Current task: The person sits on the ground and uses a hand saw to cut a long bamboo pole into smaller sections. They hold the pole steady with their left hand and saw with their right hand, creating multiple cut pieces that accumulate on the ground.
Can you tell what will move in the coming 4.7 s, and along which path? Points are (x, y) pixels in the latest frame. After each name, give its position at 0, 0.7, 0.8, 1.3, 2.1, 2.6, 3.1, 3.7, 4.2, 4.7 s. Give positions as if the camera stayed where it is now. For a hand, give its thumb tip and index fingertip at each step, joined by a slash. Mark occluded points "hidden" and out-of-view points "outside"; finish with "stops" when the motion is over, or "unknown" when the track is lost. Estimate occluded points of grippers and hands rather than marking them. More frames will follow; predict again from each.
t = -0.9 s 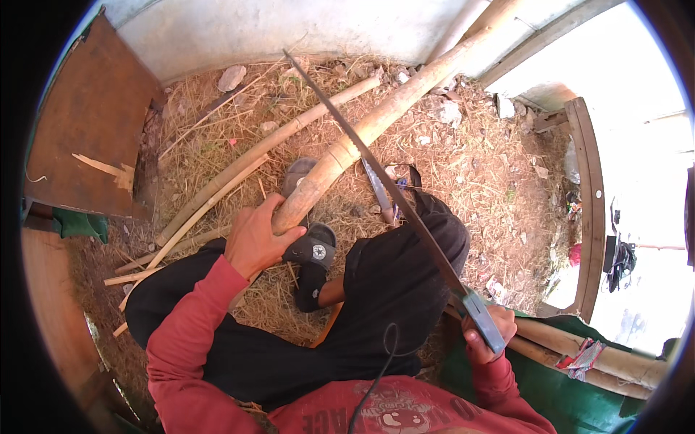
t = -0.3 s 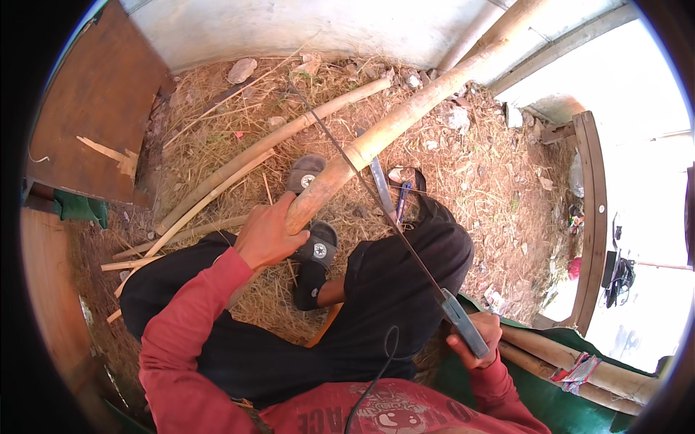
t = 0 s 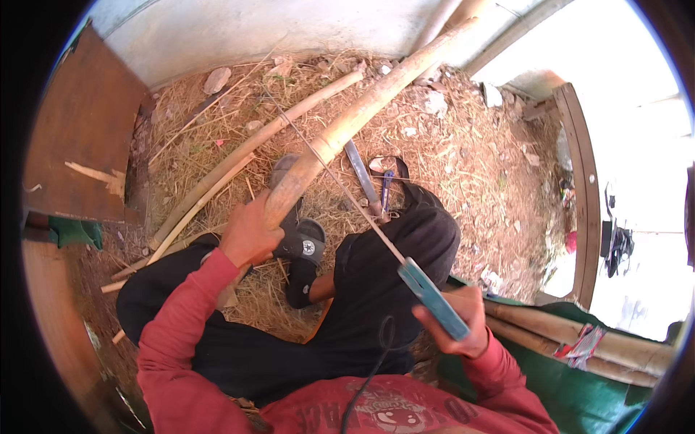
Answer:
hand saw with teal handle: (371, 222) (367, 207) (359, 185) (354, 191) (394, 232) (392, 224) (395, 227) (402, 201) (394, 212) (386, 215)
long thick bamboo pole: (339, 135) (339, 143) (344, 141) (337, 140) (347, 145) (351, 146) (348, 149) (344, 144) stops
left hand: (276, 228)/(269, 197) (284, 237)/(282, 205) (286, 240)/(285, 210) (280, 233)/(281, 202) (287, 233)/(291, 212) (291, 237)/(295, 217) (286, 233)/(289, 207) (284, 243)/(282, 230) (284, 236)/(288, 216) (283, 235)/(285, 206)
right hand: (414, 307)/(427, 313) (414, 293)/(420, 299) (401, 277)/(408, 284) (407, 286)/(419, 298) (457, 350)/(460, 349) (446, 344)/(455, 337) (452, 329)/(468, 326) (472, 340)/(477, 328) (463, 327)/(472, 318) (455, 315)/(462, 322)

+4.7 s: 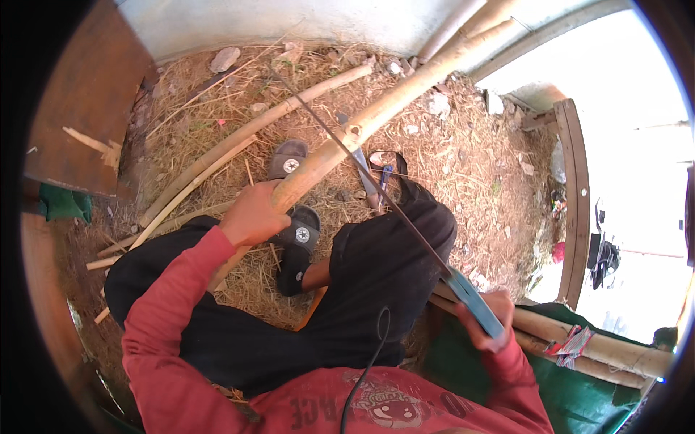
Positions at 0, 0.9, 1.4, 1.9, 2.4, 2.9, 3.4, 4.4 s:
hand saw with teal handle: (393, 204) (376, 181) (389, 199) (385, 182) (409, 214) (405, 223) (368, 206) (375, 195)
long thick bamboo pole: (352, 133) (356, 134) (360, 144) (355, 133) (357, 135) (355, 157) (348, 156) (350, 152)
left hand: (285, 218)/(288, 189) (287, 214)/(286, 188) (288, 217)/(286, 187) (285, 212)/(284, 188) (286, 209)/(286, 182) (301, 216)/(294, 194) (295, 211)/(291, 196) (292, 214)/(289, 201)
right hand: (455, 306)/(461, 313) (434, 281)/(426, 267) (438, 302)/(436, 294) (441, 300)/(436, 293) (460, 316)/(460, 316) (458, 305)/(468, 288) (403, 279)/(417, 275) (418, 281)/(430, 286)

